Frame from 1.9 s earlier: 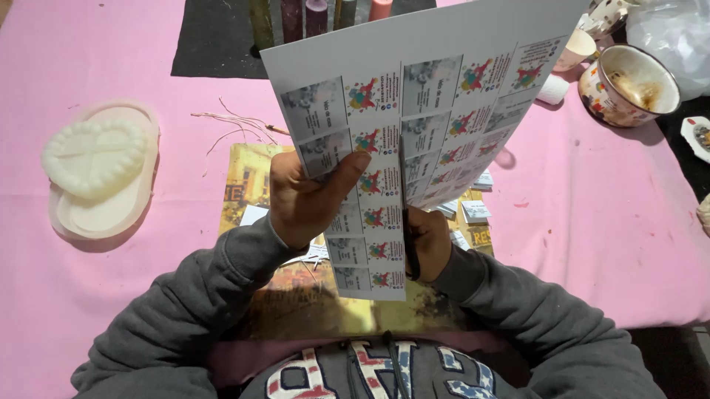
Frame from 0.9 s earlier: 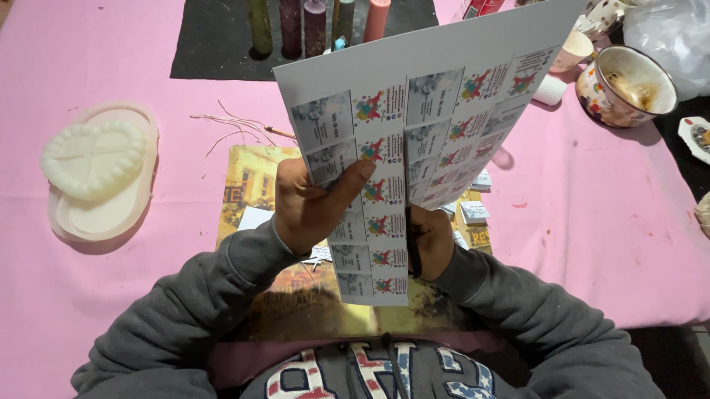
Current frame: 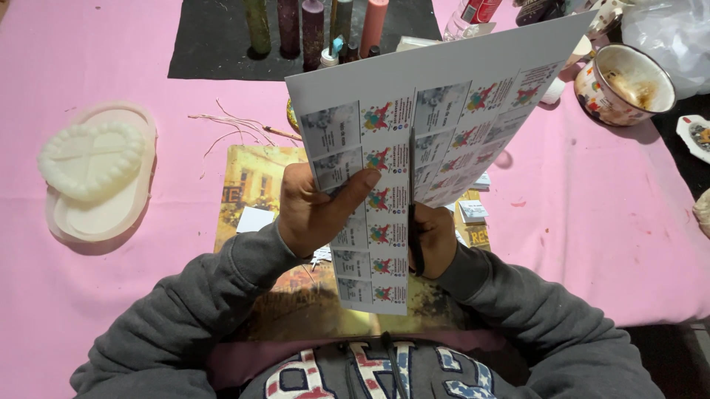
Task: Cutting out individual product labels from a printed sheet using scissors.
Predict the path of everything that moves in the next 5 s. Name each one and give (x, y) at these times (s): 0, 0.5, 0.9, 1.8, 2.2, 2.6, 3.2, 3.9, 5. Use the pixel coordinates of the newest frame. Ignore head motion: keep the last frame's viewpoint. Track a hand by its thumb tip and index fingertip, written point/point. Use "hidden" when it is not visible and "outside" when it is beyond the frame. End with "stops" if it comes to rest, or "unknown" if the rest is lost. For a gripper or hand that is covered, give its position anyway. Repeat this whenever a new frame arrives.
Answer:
black-handled scissors: (412, 206) (414, 205) (418, 204) (422, 203) (427, 203) (432, 203) (437, 200) (513, 187) (393, 185)
large printed label sheet: (466, 122) (464, 123) (467, 122) (468, 120) (475, 119) (487, 121) (505, 127) (479, 147) (345, 256)
printed label strip: (362, 195) (363, 199) (368, 206) (374, 213) (377, 219) (382, 225) (382, 231) (346, 201) (161, 91)
left hand: (371, 182)/(378, 178) (371, 184)/(380, 176) (377, 192)/(386, 184) (382, 197)/(392, 190) (388, 204)/(397, 198) (392, 210)/(400, 202) (392, 220)/(401, 209) (357, 213)/(361, 200) (126, 138)/(77, 94)
right hand: (388, 233)/(376, 216) (390, 231)/(378, 213) (388, 236)/(382, 216) (392, 235)/(385, 212) (391, 233)/(389, 212) (392, 234)/(390, 209) (397, 228)/(392, 204) (451, 210)/(454, 187) (373, 179)/(377, 163)

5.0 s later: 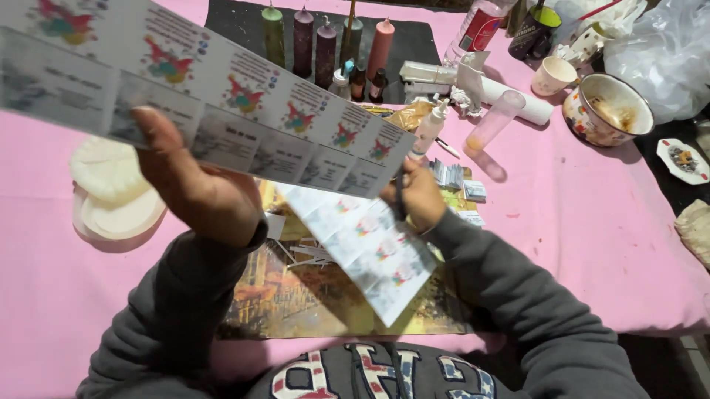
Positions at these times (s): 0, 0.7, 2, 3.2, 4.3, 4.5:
black-handled scissors: (399, 194) (497, 143) (399, 210) stops
printed label strip: (200, 102) (280, 128) (276, 180) (282, 190) stops
left hand: (175, 141)/(140, 102) (287, 157)/(285, 130) (356, 177)/(362, 174) (365, 187)/(375, 181) stops
right hand: (380, 188)/(384, 173) (433, 166)/(453, 146) (407, 245)/(368, 224) (407, 245)/(372, 221) (396, 241)/(375, 230) (396, 243)/(375, 231)

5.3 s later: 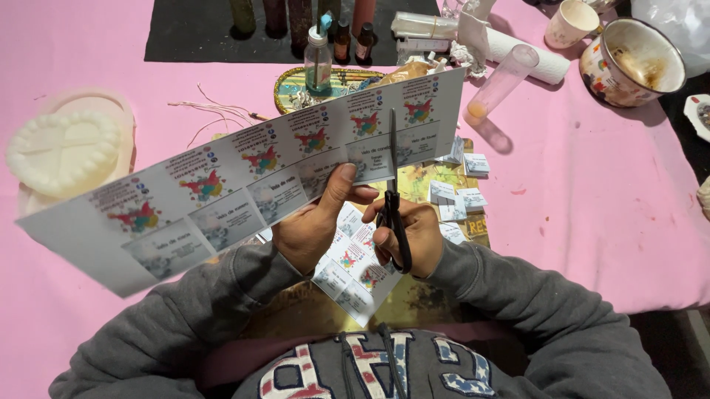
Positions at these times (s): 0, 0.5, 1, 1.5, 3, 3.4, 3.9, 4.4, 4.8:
black-handled scissors: (393, 195) (397, 194) (401, 196) (402, 199) (416, 175) (387, 199) (392, 196) stops
printed label strip: (248, 181) (252, 181) (260, 182) (263, 183) (234, 129) (269, 158) (283, 165) stops
single cut label: hidden hidden (436, 132) (436, 135) (259, 231) stops
left hand: (348, 172)/(359, 168) (352, 178)/(366, 182) (357, 184)/(371, 187) (358, 186)/(373, 190) (310, 142)/(316, 137) (338, 168)/(346, 161) (347, 175)/(353, 165) stops
right hand: (380, 234)/(369, 222) (381, 228)/(376, 219) (383, 226)/(366, 205) (383, 229)/(364, 207) (424, 213)/(379, 187) (390, 248)/(358, 217) (397, 246)/(360, 213) stops

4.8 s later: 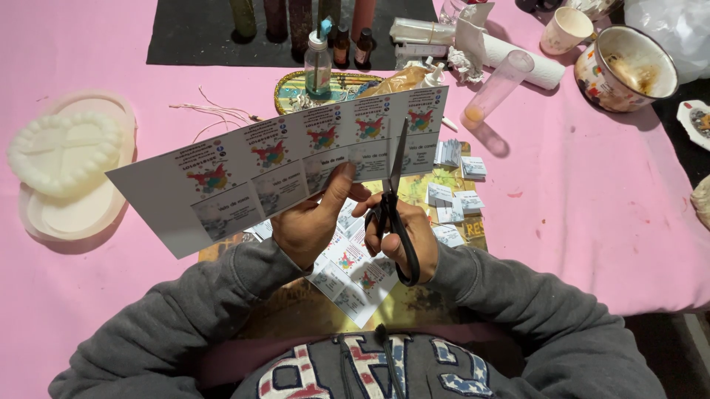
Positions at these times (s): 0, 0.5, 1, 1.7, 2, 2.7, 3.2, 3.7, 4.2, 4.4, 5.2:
black-handled scissors: (390, 197) (390, 197) (390, 197) (390, 196) (389, 196) (389, 196) (393, 193) (398, 195) (399, 199) (400, 200) (411, 197)
printed label strip: (284, 167) (285, 168) (285, 168) (285, 169) (284, 168) (279, 168) (285, 166) (291, 175) (292, 176) (292, 178) (272, 178)
single cut label: hidden hidden hidden hidden hidden hidden hidden (427, 138) (426, 137) (429, 138) (412, 121)
left hand: (347, 179)/(354, 167) (348, 178)/(355, 166) (347, 177)/(356, 165) (347, 177)/(353, 166) (346, 176)/(351, 165) (345, 177)/(350, 166) (348, 177)/(357, 176) (354, 185)/(364, 180) (356, 188)/(366, 184) (358, 190)/(367, 184) (355, 189)/(362, 182)
right hand: (395, 245)/(360, 212) (396, 244)/(361, 211) (394, 243)/(362, 211) (394, 243)/(359, 211) (390, 243)/(361, 213) (379, 239)/(365, 219) (376, 231)/(369, 220) (369, 219)/(363, 215) (381, 232)/(372, 217) (382, 234)/(372, 222) (382, 225)/(376, 223)

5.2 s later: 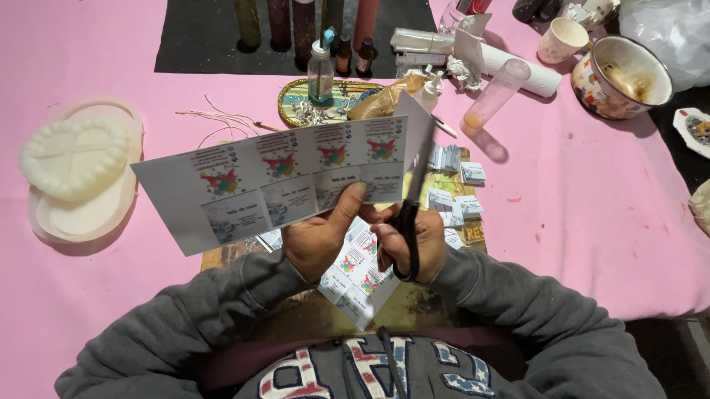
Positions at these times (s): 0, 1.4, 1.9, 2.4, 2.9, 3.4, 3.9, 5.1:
black-handled scissors: (412, 202) (392, 208) (392, 207) stops
printed label strip: (277, 182) (315, 164) (320, 166) (320, 167) (321, 166) (321, 165) (315, 163) (317, 169)
single cut label: (413, 127) (338, 304) stops
right hand: (384, 229)/(378, 227) (400, 258)/(364, 217) (397, 257)/(362, 213) (399, 259)/(365, 208) (399, 257)/(363, 213) (398, 255)/(364, 213) (392, 251)/(368, 220) (384, 243)/(367, 221)

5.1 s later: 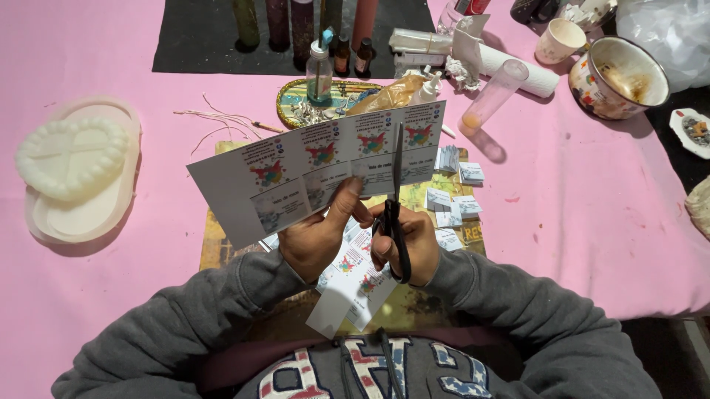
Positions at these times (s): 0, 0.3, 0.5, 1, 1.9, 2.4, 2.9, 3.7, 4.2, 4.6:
black-handled scissors: (393, 203) (393, 202) (393, 200) (396, 202) (399, 207) (453, 191) (500, 161) (364, 234) (392, 206) (390, 210)
printed label strip: (315, 170) (315, 170) (315, 169) (319, 171) (317, 180) (304, 177) (337, 146) (310, 129) (349, 157) (351, 162)
single cut label: hidden hidden hidden (422, 145) (427, 150) (374, 201) stops
left hand: (355, 191)/(362, 184) (355, 191)/(360, 183) (356, 188)/(362, 188) (357, 194)/(366, 194) (362, 198)/(371, 200) (359, 198)/(363, 191) (347, 177)/(347, 170) (324, 159)/(322, 152) (354, 183)/(352, 167) (354, 184)/(356, 176)
right hand: (382, 243)/(365, 222) (375, 241)/(366, 220) (375, 239)/(366, 223) (373, 236)/(368, 226) (375, 229)/(369, 227) (412, 210)/(408, 186) (438, 170)/(443, 159) (376, 280)/(340, 238) (395, 259)/(363, 222) (394, 261)/(361, 216)

